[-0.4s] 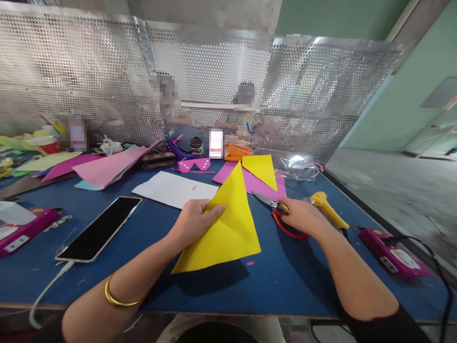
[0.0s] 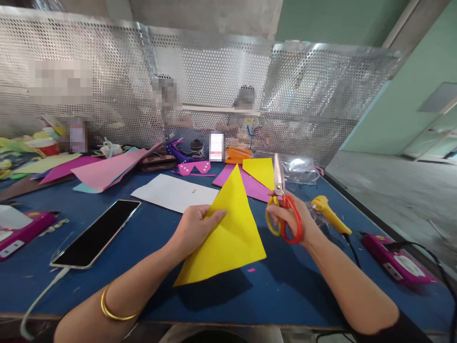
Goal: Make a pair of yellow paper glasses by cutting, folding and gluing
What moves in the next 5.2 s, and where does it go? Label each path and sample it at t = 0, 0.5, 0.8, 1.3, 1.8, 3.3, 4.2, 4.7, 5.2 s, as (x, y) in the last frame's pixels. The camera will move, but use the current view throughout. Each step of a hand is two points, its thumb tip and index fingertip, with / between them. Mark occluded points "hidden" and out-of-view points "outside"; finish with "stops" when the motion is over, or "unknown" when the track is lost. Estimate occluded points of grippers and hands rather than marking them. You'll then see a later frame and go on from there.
yellow paper triangle: (227, 234) (236, 255) (236, 259) (240, 274) (235, 263) (218, 170) (218, 187) (215, 186) (221, 196)
scissors with red and yellow handles: (281, 198) (275, 204) (275, 205) (286, 201) (287, 201) (256, 224) (272, 227) (263, 224) (270, 200)
left hand: (229, 212)/(227, 221) (243, 226)/(240, 237) (243, 226)/(239, 238) (247, 241)/(242, 253) (244, 231)/(238, 242) (208, 154)/(212, 167) (200, 155)/(204, 158) (206, 155)/(210, 160) (217, 156)/(220, 161)
right hand: (263, 204)/(267, 196) (257, 209)/(258, 201) (260, 207)/(259, 201) (264, 201)/(271, 193) (271, 195)/(271, 192) (237, 198)/(234, 204) (221, 204)/(229, 218) (274, 229)/(268, 219) (270, 212)/(265, 195)

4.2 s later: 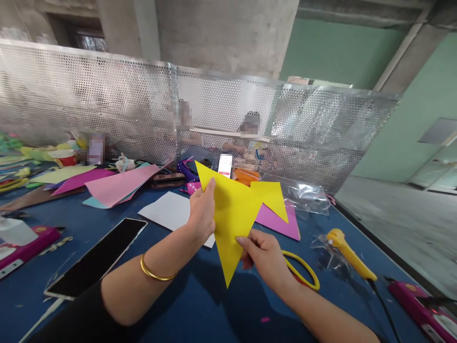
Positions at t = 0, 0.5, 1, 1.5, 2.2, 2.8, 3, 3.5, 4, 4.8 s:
yellow paper triangle: (231, 213) (229, 212) (236, 225) (248, 270) (245, 263) (244, 256) (243, 259) (239, 257) (236, 255) (239, 257)
scissors with red and yellow handles: (291, 267) (277, 259) (287, 232) (282, 209) (279, 220) (285, 222) (279, 231) (277, 232) stops
left hand: (216, 179)/(218, 181) (221, 179)/(225, 184) (234, 182)/(236, 187) (261, 216)/(262, 222) (257, 220)/(253, 215) (251, 208)/(246, 208) (249, 210)/(245, 209) (249, 211)/(244, 209) (249, 212)/(244, 209) (252, 212)/(247, 209)
right hand: (235, 233)/(242, 250) (290, 265)/(281, 252) (285, 245)/(279, 224) (265, 218)/(271, 209) (268, 231)/(267, 212) (276, 229)/(269, 220) (274, 239)/(265, 221) stops

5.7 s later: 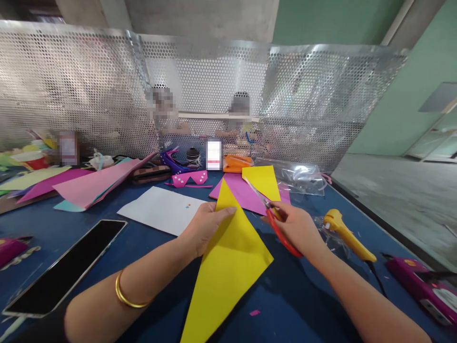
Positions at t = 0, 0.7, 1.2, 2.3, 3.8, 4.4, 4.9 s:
yellow paper triangle: (228, 259) (236, 206) (249, 197) (195, 195) (194, 201) (201, 204) (212, 197)
scissors with red and yellow handles: (271, 210) (276, 220) (293, 211) (255, 241) (251, 246) (253, 245) (274, 214)
left hand: (240, 207)/(239, 213) (240, 220)/(255, 212) (228, 221)/(224, 224) (216, 208)/(207, 199) (222, 213)/(214, 205) (225, 215)/(217, 209) (231, 223)/(226, 214)
right hand: (264, 216)/(267, 209) (260, 228)/(254, 214) (262, 228)/(270, 204) (237, 258)/(239, 234) (241, 256)/(241, 238) (241, 254)/(245, 241) (272, 219)/(275, 214)

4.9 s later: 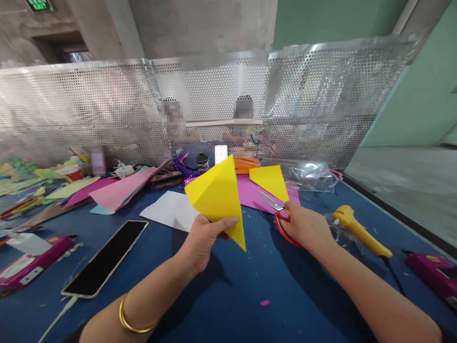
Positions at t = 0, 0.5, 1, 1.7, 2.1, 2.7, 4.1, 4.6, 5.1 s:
yellow paper triangle: (220, 195) (247, 209) (252, 273) (247, 291) (246, 282) stops
scissors with red and yellow handles: (281, 211) (286, 226) stops
left hand: (238, 218)/(233, 211) (256, 249)/(256, 237) (231, 292)/(253, 278) (232, 340)/(245, 333) (234, 308)/(232, 320) (232, 302)/(227, 319) (241, 341)/(254, 329) outside/(259, 327) outside/(252, 328)
right hand: (279, 216)/(282, 211) (269, 208)/(261, 200) (275, 304)/(258, 290) (270, 325)/(262, 332) (264, 309)/(278, 329) (265, 309)/(279, 328) (264, 311)/(278, 321) (278, 319)/(273, 303) outside/(253, 332)

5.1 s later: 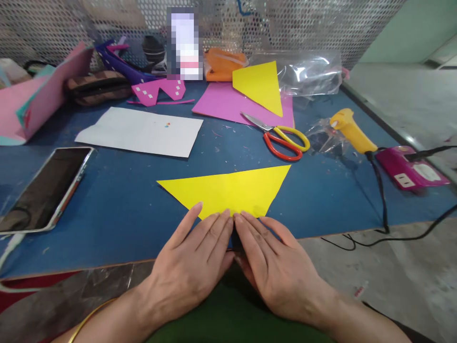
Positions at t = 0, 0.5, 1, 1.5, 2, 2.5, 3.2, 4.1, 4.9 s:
yellow paper triangle: (227, 192) (228, 195) (226, 193) (226, 191) (229, 194) (227, 193) (223, 193) (202, 148) (170, 94)
scissors with red and yellow handles: (275, 134) (275, 134) (275, 134) (275, 134) (275, 134) (275, 134) (275, 134) (275, 134) (264, 132)
left hand: (233, 248)/(234, 222) (217, 245)/(221, 225) (239, 256)/(237, 224) (231, 251)/(234, 223) (206, 248)/(210, 227) (237, 250)/(226, 217) (231, 247)/(224, 218) (215, 178)/(231, 197) (167, 107)/(178, 112)
right hand: (240, 253)/(236, 225) (258, 248)/(260, 221) (262, 247)/(262, 220) (232, 255)/(233, 220) (258, 249)/(263, 218) (259, 248)/(261, 217) (255, 245)/(260, 212) (250, 183)/(237, 171) (260, 134)/(263, 126)

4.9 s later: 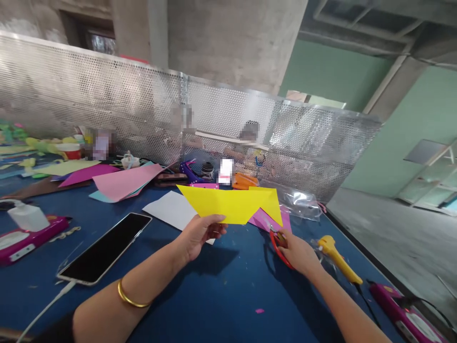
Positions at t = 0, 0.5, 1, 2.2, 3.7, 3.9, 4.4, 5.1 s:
yellow paper triangle: (225, 204) (225, 210) (244, 209) (232, 219) (231, 230) (229, 233) (226, 236) (226, 235)
scissors with red and yellow handles: (275, 236) (256, 234) (273, 234) (264, 238) (257, 246) (256, 247) (259, 234) (261, 234)
left hand: (222, 211)/(224, 212) (235, 224)/(233, 222) (214, 203)/(220, 217) (236, 227)/(231, 222) (236, 236)/(227, 220) (233, 237)/(228, 229) (231, 234)/(228, 226) (229, 234)/(228, 226)
right hand: (272, 237)/(274, 231) (243, 224)/(245, 225) (255, 223)/(259, 224) (247, 230)/(251, 231) (237, 244)/(244, 237) (236, 246)/(243, 238) (243, 234)/(248, 228) (244, 234)/(249, 227)

